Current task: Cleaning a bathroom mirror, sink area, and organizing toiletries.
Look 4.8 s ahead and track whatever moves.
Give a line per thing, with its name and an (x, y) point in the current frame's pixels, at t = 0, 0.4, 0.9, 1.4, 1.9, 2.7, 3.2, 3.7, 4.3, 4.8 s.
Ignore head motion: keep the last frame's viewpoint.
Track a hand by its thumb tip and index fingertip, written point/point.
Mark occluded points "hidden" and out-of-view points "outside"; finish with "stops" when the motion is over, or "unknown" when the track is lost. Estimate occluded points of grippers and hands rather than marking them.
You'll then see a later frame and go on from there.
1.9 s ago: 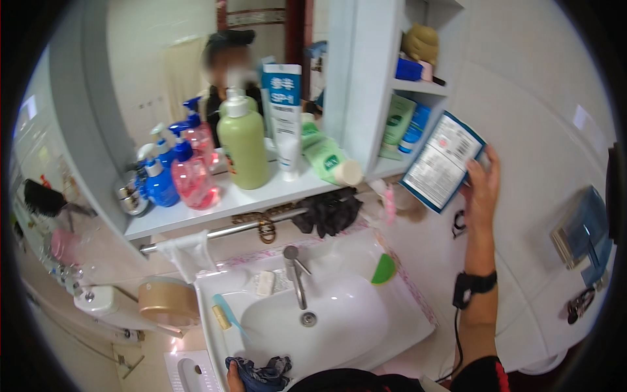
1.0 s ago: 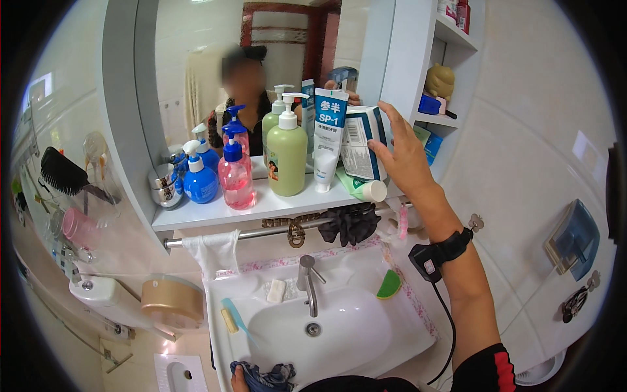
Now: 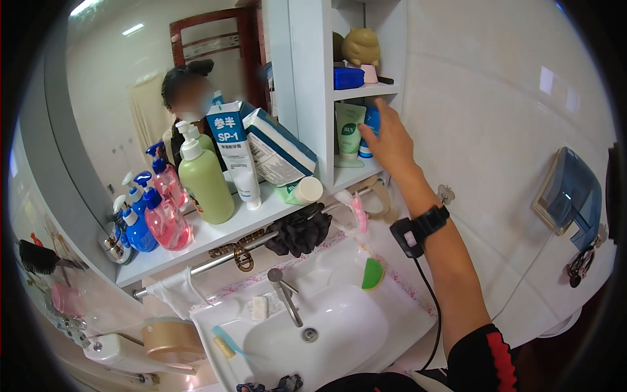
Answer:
green and blue toiletry tubes: (355, 129) (350, 129) (382, 135) (396, 280) (353, 268) (348, 259) stops
pale green comb: (349, 164) (349, 164) (349, 164) (349, 164) (349, 164) (349, 164) (349, 164) (352, 166) (385, 296) (388, 299)
blue patterned cleaning cloth: (272, 385) (271, 387) (270, 388) outside outside outside (271, 391) outside outside outside
left hand: (242, 381)/(253, 378) (241, 378)/(254, 376) (241, 384)/(254, 382) (238, 388)/(253, 388) (236, 390)/(251, 388) (237, 391)/(250, 390) (242, 386)/(253, 380) (241, 387)/(253, 380) (233, 389)/(248, 388) (238, 380)/(241, 378)
right hand: (365, 125)/(375, 106) (352, 123)/(364, 103) (384, 133)/(392, 117) (399, 281)/(403, 268) (355, 264)/(361, 253) (357, 256)/(357, 247) (368, 231)/(363, 227) (358, 173)/(362, 166) (388, 307)/(393, 299) (363, 341)/(360, 330)

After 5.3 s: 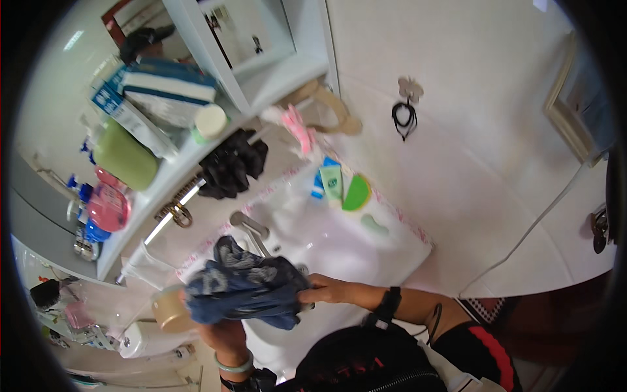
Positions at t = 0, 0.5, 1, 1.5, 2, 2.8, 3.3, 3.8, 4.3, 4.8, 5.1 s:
blue patterned cleaning cloth: (245, 288) (317, 95) (281, 100) (280, 100) (293, 84) (285, 48) (291, 36) (299, 19) (317, 59) (272, 98) (248, 80)
left hand: (194, 309)/(191, 280) (279, 304)/(275, 284) (246, 333)/(245, 327) (242, 347)/(230, 340) stops
right hand: (295, 303)/(282, 299) (311, 112)/(316, 75) (279, 97)/(270, 81) (289, 100)/(270, 85) (296, 82)/(284, 70) (296, 38)/(288, 30) (313, 28)/(296, 18) (314, 12)/(300, 1) (315, 39)/(315, 28) (253, 74)/(247, 53) (242, 46)/(237, 33)

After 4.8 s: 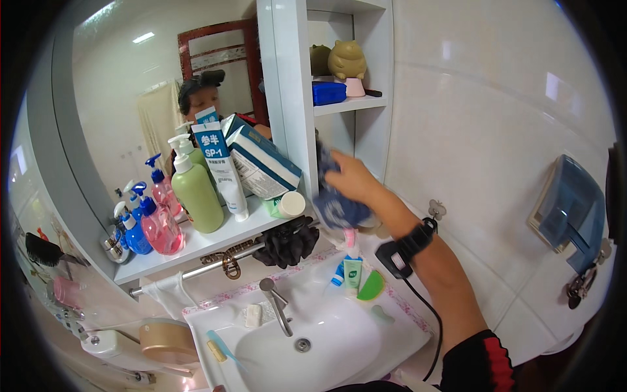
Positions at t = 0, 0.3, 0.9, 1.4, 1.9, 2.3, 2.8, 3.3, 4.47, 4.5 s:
blue patterned cleaning cloth: (335, 196) (323, 177) (326, 163) (329, 202) (343, 192) (330, 171) (348, 194) (348, 187) (261, 386) (261, 390)
left hand: outside/(218, 388) outside/(219, 389) outside/(203, 386) outside/(205, 387) outside/(204, 386) outside/(206, 387) outside/(208, 389) outside/(208, 386) (232, 387)/(249, 371) (232, 390)/(249, 374)
right hand: (327, 173)/(323, 153) (326, 148)/(321, 133) (331, 170)/(334, 128) (342, 213)/(323, 190) (347, 178)/(335, 153) (336, 179)/(322, 167) (348, 189)/(333, 175) (342, 173)/(334, 164) (330, 94)/(330, 71) (328, 97)/(328, 71)

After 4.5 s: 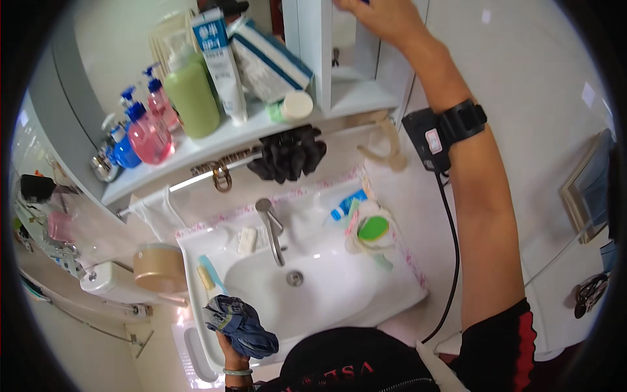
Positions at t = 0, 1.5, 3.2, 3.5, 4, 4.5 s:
blue patterned cleaning cloth: (241, 326) hidden (234, 348) (231, 334) hidden hidden
blue rectangular case: outside (436, 2) (388, 278) stops
left hand: (212, 325)/(231, 308) (229, 325)/(239, 327) (216, 339)/(224, 339) (221, 338)/(230, 340) stops
right hand: outside (473, 14)/(459, 9) (393, 290)/(393, 278) (388, 173)/(384, 155) outside outside

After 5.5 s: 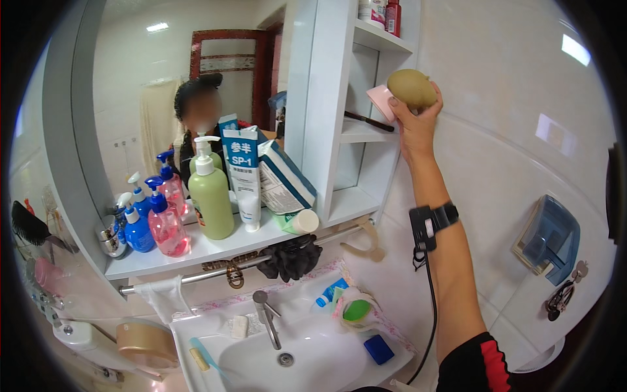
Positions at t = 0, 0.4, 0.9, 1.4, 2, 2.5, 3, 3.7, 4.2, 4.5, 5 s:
blue patterned cleaning cloth: hidden outside outside outside outside outside hidden hidden (251, 381) (286, 358) (277, 347)
olive frog figurine on pink base: (406, 92) (357, 286) (313, 361) (305, 301) (298, 305) stops
slim black and red cosmetic tube: (378, 124) (378, 124) (378, 124) (378, 124) (378, 124) (378, 124) (375, 121) (368, 157) (360, 192) (295, 306) (253, 330)
left hand: outside outside outside outside outside outside outside outside (228, 391)/(240, 376) (283, 345)/(288, 336) (263, 332)/(271, 327)
right hand: (393, 101)/(425, 83) (368, 302)/(354, 275) (313, 366)/(317, 348) (300, 313)/(311, 292) (296, 320)/(306, 293) (317, 309)/(312, 302) (390, 114)/(386, 111) (375, 117)/(375, 115) (375, 180)/(353, 167) (298, 298)/(283, 280) (291, 329)/(287, 305)

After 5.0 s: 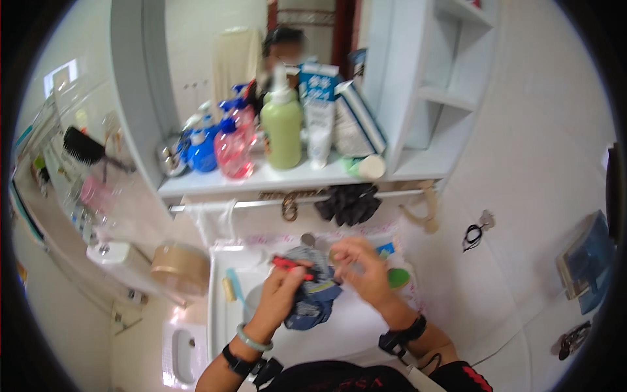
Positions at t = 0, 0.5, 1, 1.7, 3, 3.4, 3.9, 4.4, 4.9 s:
blue patterned cleaning cloth: (310, 290) (424, 191) (442, 77) (466, 86) (456, 101) (451, 103) (471, 54) (437, 72) (440, 99)
slim black and red cosmetic tube: (292, 268) (258, 286) hidden hidden hidden hidden hidden hidden hidden
left hand: (301, 271)/(311, 268) (256, 286)/(271, 304) (198, 319)/(195, 318) (200, 328)/(206, 330) (208, 331)/(206, 330) (210, 329)/(210, 330) (209, 329)/(209, 329) (212, 330)/(212, 330) (210, 330)/(207, 329)
right hand: (330, 274)/(334, 249) (444, 205)/(452, 171) (439, 80)/(443, 69) (481, 71)/(460, 61) (443, 83)/(442, 78) (432, 83)/(426, 74) (490, 41)/(488, 39) (435, 75)/(429, 63) (444, 103)/(448, 84)

